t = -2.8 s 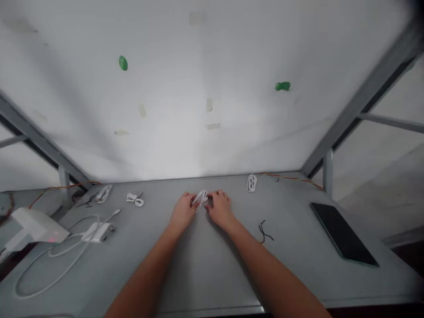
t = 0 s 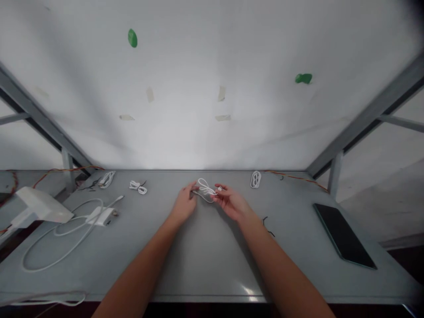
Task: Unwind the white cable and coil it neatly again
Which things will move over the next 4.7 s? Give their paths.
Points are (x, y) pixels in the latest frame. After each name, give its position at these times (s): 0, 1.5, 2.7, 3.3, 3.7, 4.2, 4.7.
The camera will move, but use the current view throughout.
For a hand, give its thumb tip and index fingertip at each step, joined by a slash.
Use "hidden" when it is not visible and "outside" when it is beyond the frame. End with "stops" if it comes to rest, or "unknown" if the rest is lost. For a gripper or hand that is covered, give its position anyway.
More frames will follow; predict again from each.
white cable: (206, 190) (208, 186) (208, 184) (209, 193) (209, 193) (194, 213) (201, 204)
left hand: (197, 194)/(200, 186) (161, 173)/(160, 176) (190, 186)/(189, 185) (195, 199)/(195, 202) (196, 207)/(195, 208) (182, 183)/(183, 187) (199, 190)/(197, 181)
right hand: (216, 191)/(218, 185) (263, 172)/(261, 171) (229, 184)/(230, 183) (220, 196)/(216, 189) (214, 199)/(212, 202) (206, 212)/(207, 217) (208, 191)/(211, 203)

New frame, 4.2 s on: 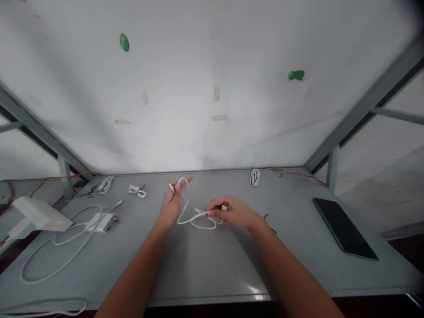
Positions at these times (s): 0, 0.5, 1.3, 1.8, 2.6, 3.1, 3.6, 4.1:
white cable: (194, 215) (201, 205) (208, 205) (198, 198) (191, 197) (199, 203) (210, 204) (196, 202)
left hand: (181, 185)/(182, 189) (199, 191)/(197, 182) (203, 192)/(209, 198) (199, 188)/(196, 192) (189, 190)/(191, 188) (207, 194)/(205, 194) (214, 206)/(211, 199) (200, 191)/(198, 195)
right hand: (206, 213)/(207, 218) (208, 192)/(211, 204) (207, 193)/(214, 209) (209, 193)/(214, 200) (220, 186)/(218, 184) (215, 190)/(213, 188) (221, 183)/(212, 185) (208, 207)/(207, 222)

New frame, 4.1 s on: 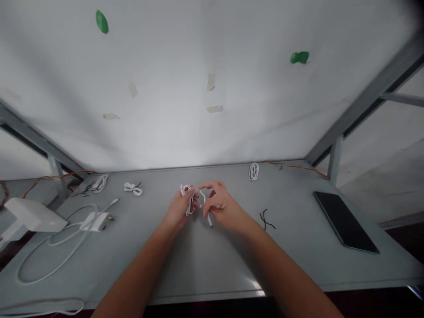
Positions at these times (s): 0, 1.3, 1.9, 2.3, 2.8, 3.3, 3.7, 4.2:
white cable: (192, 199) (185, 194) (197, 197) (202, 198) (200, 200) (204, 198) (206, 196) (212, 194)
left hand: (197, 187)/(195, 191) (186, 191)/(184, 177) (194, 183)/(199, 180) (206, 192)/(204, 185) (197, 185)/(196, 186) (205, 191)/(208, 187) (204, 187)/(206, 188) unknown
right hand: (204, 204)/(203, 220) (198, 200)/(201, 197) (202, 190)/(203, 188) (205, 183)/(201, 188) (206, 187)/(206, 192) (205, 186)/(205, 193) (209, 180)/(207, 190) (219, 182)/(219, 188)

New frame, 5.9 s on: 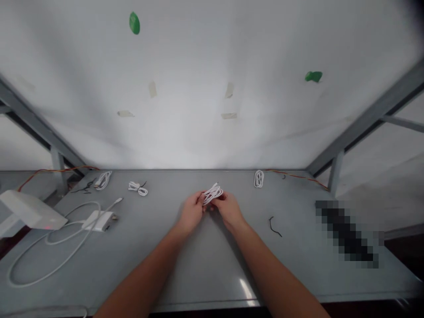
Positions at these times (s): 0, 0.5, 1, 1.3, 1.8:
white cable: (212, 193) (207, 194) (200, 202) (202, 202) (204, 202)
black twist tie: (212, 204) (204, 201) (206, 201) stops
right hand: (208, 199)/(206, 198) (206, 203)/(202, 204) (208, 209)/(200, 203) (208, 204)/(200, 202) (211, 200)/(204, 199)

